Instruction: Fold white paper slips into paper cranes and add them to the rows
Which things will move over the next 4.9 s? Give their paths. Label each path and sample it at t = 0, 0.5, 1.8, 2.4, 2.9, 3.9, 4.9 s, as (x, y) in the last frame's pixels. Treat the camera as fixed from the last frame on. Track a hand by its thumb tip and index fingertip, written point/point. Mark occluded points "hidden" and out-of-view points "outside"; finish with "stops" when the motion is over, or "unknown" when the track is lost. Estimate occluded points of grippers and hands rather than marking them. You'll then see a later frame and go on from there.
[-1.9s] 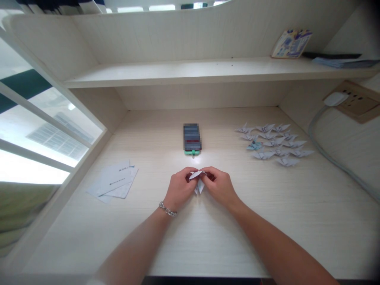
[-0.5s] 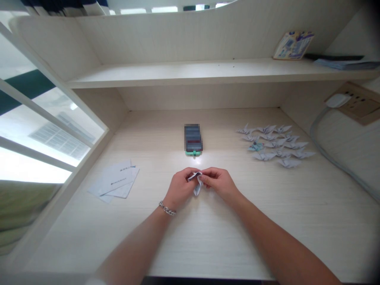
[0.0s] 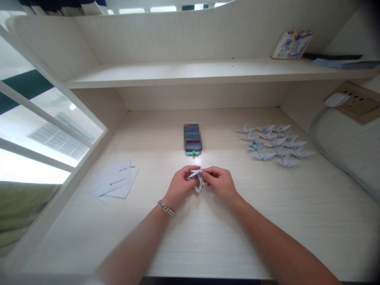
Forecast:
left hand: (201, 179)/(201, 169) (201, 181)/(201, 168) (203, 180)/(204, 169) (205, 185)/(203, 168) (206, 184)/(204, 168) (202, 187)/(205, 188) (201, 178)/(202, 168)

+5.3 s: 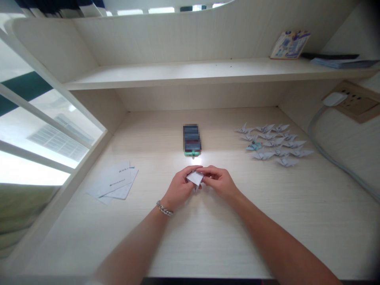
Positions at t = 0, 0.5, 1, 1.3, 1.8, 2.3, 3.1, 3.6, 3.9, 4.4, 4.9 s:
partly folded white paper crane: (196, 178) (197, 178) (200, 179) (201, 175) (203, 175) (203, 175) (201, 177) (203, 176) (204, 179) (200, 176) (200, 175)
left hand: (198, 182)/(204, 168) (198, 181)/(201, 168) (199, 175)/(199, 174) (196, 171)/(201, 172) (199, 173)/(202, 172) (199, 173)/(201, 174) (198, 173)/(201, 172) (199, 174)/(203, 172) (201, 176)/(203, 176) (198, 174)/(200, 174) (198, 173)/(199, 173)
right hand: (203, 179)/(198, 172) (204, 178)/(198, 173) (202, 174)/(199, 174) (203, 171)/(201, 173) (203, 173)/(203, 175) (201, 175)/(203, 176) (202, 175)/(202, 175) (203, 174)/(204, 175) (202, 176)/(204, 177) (203, 172)/(199, 174) (203, 171)/(198, 172)

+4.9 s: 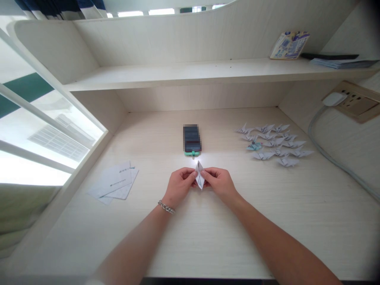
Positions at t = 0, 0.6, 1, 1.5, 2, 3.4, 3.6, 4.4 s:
partly folded white paper crane: (199, 176) (199, 177) (201, 181) (203, 186) (201, 183) (200, 185) (200, 185) (202, 190)
left hand: (198, 173)/(199, 174) (198, 176)/(198, 177) (201, 178)/(200, 181) (204, 181)/(203, 185) (202, 180)/(201, 182) (200, 174)/(201, 180) (200, 176)/(201, 181) (200, 179)/(199, 183)

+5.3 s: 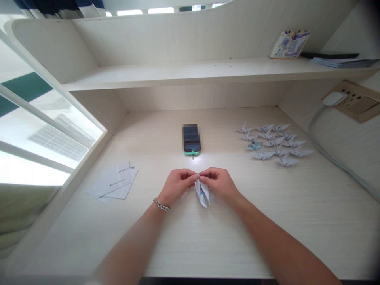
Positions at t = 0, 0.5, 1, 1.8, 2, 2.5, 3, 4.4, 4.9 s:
partly folded white paper crane: (202, 192) (201, 193) (201, 196) (203, 179) (200, 176) stops
right hand: (200, 178)/(198, 177) (199, 178)/(199, 179) (199, 181)/(198, 185) (206, 169)/(203, 168) (205, 169)/(200, 170) (202, 174)/(200, 174) (201, 174)/(197, 175) (203, 173)/(198, 172) (201, 174)/(200, 172)

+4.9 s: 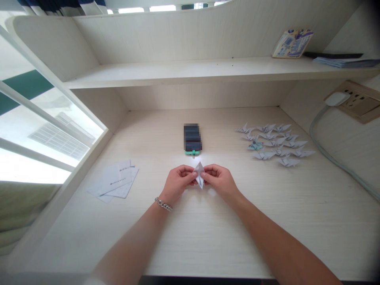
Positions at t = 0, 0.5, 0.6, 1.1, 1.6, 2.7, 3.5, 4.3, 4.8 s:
left hand: (197, 174)/(197, 173) (200, 178)/(200, 172) (199, 177)/(200, 173) (199, 176)/(198, 174) (202, 178)/(200, 172) (205, 180)/(201, 167) (203, 176)/(203, 172) (199, 176)/(198, 173) (199, 175)/(199, 175)

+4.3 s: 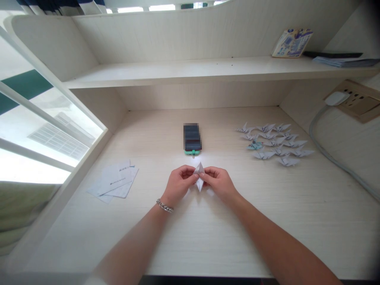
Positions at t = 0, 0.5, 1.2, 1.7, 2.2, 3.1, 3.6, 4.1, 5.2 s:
left hand: (199, 176)/(198, 172) (199, 175)/(198, 175) (199, 176)/(199, 174) (200, 177)/(198, 171) (202, 175)/(202, 180) (197, 174)/(198, 177) (199, 175)/(194, 169) (196, 173)/(195, 166) (198, 175)/(196, 182)
right hand: (201, 174)/(198, 175) (202, 174)/(200, 174) (202, 176)/(199, 173) (203, 173)/(202, 171) (204, 172)/(207, 170) (204, 173)/(205, 167) (201, 176)/(200, 177) stops

